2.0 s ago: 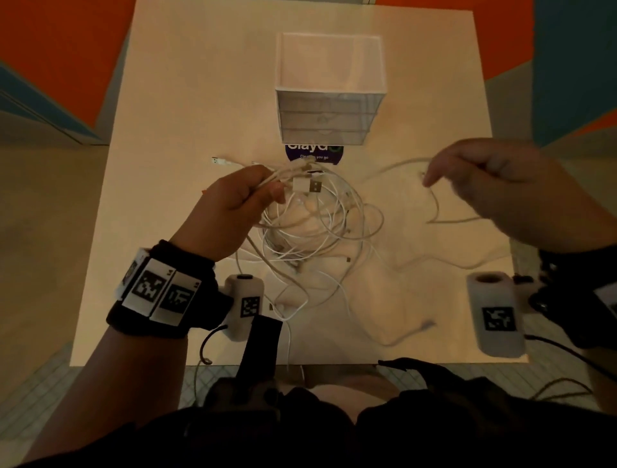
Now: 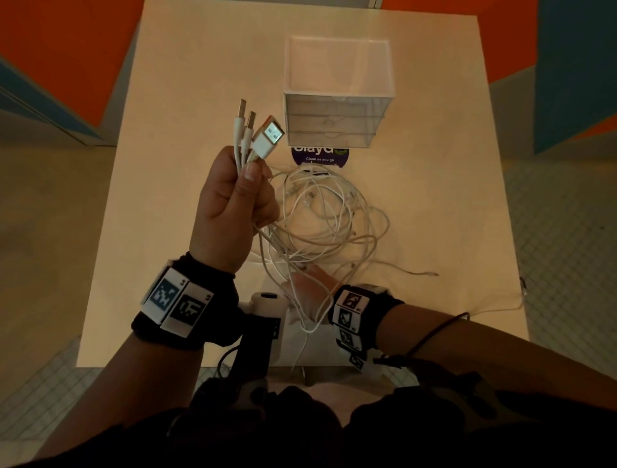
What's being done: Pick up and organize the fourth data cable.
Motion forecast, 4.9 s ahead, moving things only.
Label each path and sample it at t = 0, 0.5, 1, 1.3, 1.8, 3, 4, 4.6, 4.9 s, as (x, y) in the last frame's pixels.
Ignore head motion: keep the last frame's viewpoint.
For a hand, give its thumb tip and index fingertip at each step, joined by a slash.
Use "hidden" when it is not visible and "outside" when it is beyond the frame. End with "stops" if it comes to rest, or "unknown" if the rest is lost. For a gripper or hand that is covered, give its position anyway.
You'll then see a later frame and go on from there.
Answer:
bundle of white USB cables: hidden (271, 242) (283, 225) (309, 222) (278, 216) (301, 214) (312, 228) (312, 218) (285, 218)
thick white USB cable: hidden (381, 157) (366, 183) (324, 204) (312, 224) (326, 189) (389, 178) (399, 160) (385, 158)

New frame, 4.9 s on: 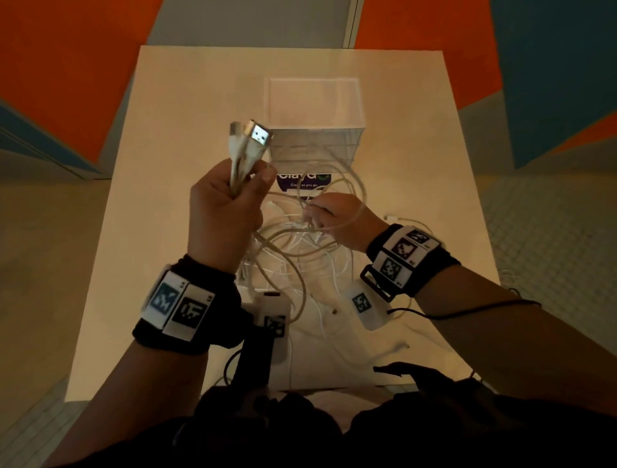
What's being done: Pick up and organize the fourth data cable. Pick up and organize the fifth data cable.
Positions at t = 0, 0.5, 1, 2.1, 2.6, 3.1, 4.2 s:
bundle of white USB cables: (262, 243) (288, 255) (276, 246) (272, 249) (285, 237) (275, 227) (254, 229)
thick white USB cable: (355, 183) (333, 220) (322, 214) (319, 208) (322, 206) (307, 200) (282, 241)
left hand: (267, 169)/(266, 181) (297, 204)/(295, 205) (286, 187)/(291, 198) (276, 181)/(272, 201) (288, 172)/(289, 183) (275, 158)/(276, 164) (219, 129)/(244, 145)
right hand: (309, 205)/(312, 227) (306, 173)/(300, 193) (292, 216)/(281, 214) (316, 184)/(313, 200) (290, 182)/(288, 190) (308, 175)/(313, 182) (322, 232)/(304, 230)

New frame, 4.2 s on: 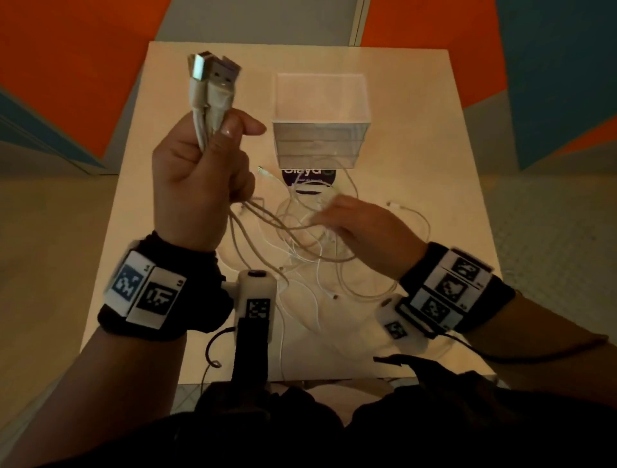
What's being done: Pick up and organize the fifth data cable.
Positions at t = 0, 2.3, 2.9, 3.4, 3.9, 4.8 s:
bundle of white USB cables: (262, 216) (303, 210) (306, 224) (308, 234) (295, 259) (297, 237)
white USB cable with orange insert: hidden hidden hidden hidden (324, 210) (336, 178)
left hand: (233, 115)/(257, 131) (208, 111)/(237, 125) unknown
right hand: (328, 223)/(310, 220) (454, 240)/(459, 250) unknown

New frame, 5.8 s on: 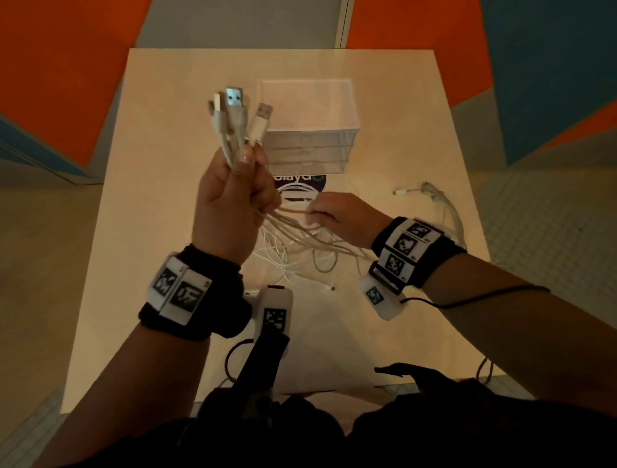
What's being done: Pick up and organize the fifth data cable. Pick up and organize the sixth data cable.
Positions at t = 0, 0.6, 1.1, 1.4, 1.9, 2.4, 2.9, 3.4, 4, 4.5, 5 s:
bundle of white USB cables: (293, 230) (297, 253) (297, 258) (294, 264) (296, 266) (287, 253) (296, 260) (275, 237) (292, 253) (286, 254) (298, 250)
white USB cable with orange insert: (292, 210) (309, 196) (304, 199) (300, 200) (304, 199) (304, 196) (303, 198) (313, 204) (298, 201) (309, 94) (325, 91)
left hand: (248, 151)/(266, 165) (296, 183)/(294, 201) (295, 183)/(293, 206) (278, 192)/(271, 218) (280, 193)/(274, 215) (259, 176)/(255, 199) (291, 185)/(295, 207) (249, 148)/(238, 169) (272, 164)/(250, 195) (260, 177)/(271, 189) (291, 182)/(304, 195)
right hand: (308, 216)/(309, 222) (318, 195)/(315, 203) (307, 199)/(303, 200) (301, 203)/(298, 201) (310, 215)/(307, 204) (340, 215)/(325, 212) (299, 201)/(294, 191) (333, 233)/(335, 236) (301, 217)/(296, 193) (317, 141)/(309, 164) (316, 132)/(301, 147)

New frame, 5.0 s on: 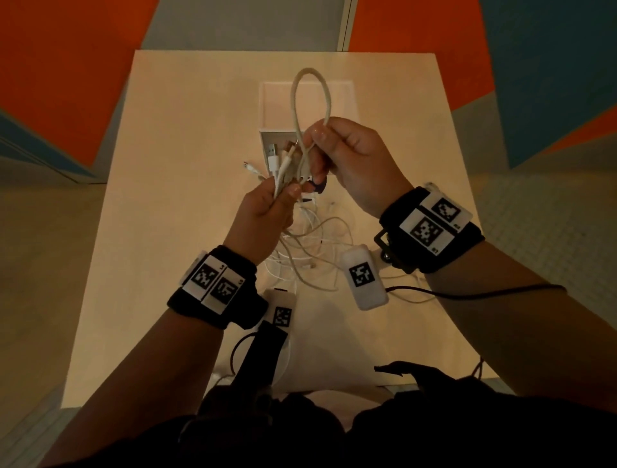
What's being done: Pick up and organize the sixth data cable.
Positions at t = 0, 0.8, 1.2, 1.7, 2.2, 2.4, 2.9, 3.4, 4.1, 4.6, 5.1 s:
bundle of white USB cables: (297, 249) (294, 241) (294, 254) (306, 248) (296, 240) (281, 245) (294, 253) (287, 261) (312, 263) (301, 276) (298, 266)
white USB cable with orange insert: (325, 92) (301, 75) (335, 197) (348, 186) (348, 178) (371, 182) (360, 231) (307, 213) hidden hidden hidden
thin white USB cable: hidden hidden hidden hidden hidden hidden hidden hidden (312, 224) (312, 241) (313, 231)
left hand: (291, 182)/(304, 194) (270, 152)/(288, 175) (276, 182)/(281, 194) (299, 191)/(306, 194) (289, 168)/(296, 169) (261, 177)/(264, 180) (261, 196)/(280, 191) (244, 182)/(247, 213) (265, 198)/(267, 236) (256, 210)/(255, 238) (250, 203)/(257, 228)
right hand: (316, 132)/(301, 147) (329, 171)/(323, 170) (330, 175)/(322, 182) (318, 177)/(316, 173) (307, 200)/(305, 205) (369, 188)/(370, 192) (373, 208)/(357, 201) (308, 219)/(308, 184) (352, 277)/(355, 267) (318, 261)/(319, 256) (332, 229)/(330, 228)

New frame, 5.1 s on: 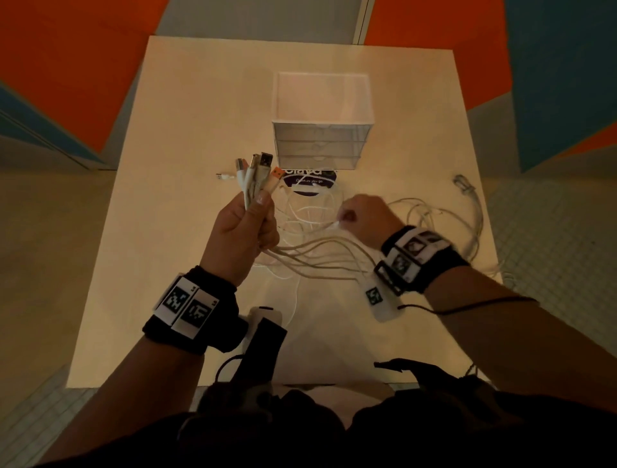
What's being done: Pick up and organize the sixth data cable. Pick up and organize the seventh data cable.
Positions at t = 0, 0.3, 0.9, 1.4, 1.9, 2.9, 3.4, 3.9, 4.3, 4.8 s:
bundle of white USB cables: (307, 259) (317, 244) (323, 238) (313, 241) (305, 240) (314, 244) (310, 244) (304, 239) (305, 246) (308, 241)
thin white USB cable: (323, 224) (330, 191) (308, 194) (301, 227) (316, 195) (305, 193) (294, 197) (300, 189) (308, 187) (297, 190)
left hand: (262, 193)/(267, 219) (293, 185)/(303, 185) (305, 167)/(316, 177) (272, 150)/(283, 178) (277, 171)/(280, 173) (292, 170)/(296, 182) (283, 167)/(287, 182) (265, 158)/(271, 182) (288, 184)/(282, 203) (298, 184)/(298, 193)
right hand: (341, 224)/(339, 222) (336, 177)/(333, 174) (310, 198)/(299, 199) (306, 230)/(301, 232) (328, 184)/(323, 188) (295, 194)/(298, 190) (293, 193)/(292, 194) (305, 194)/(300, 191) (307, 177)/(308, 178) (298, 181)/(306, 187)

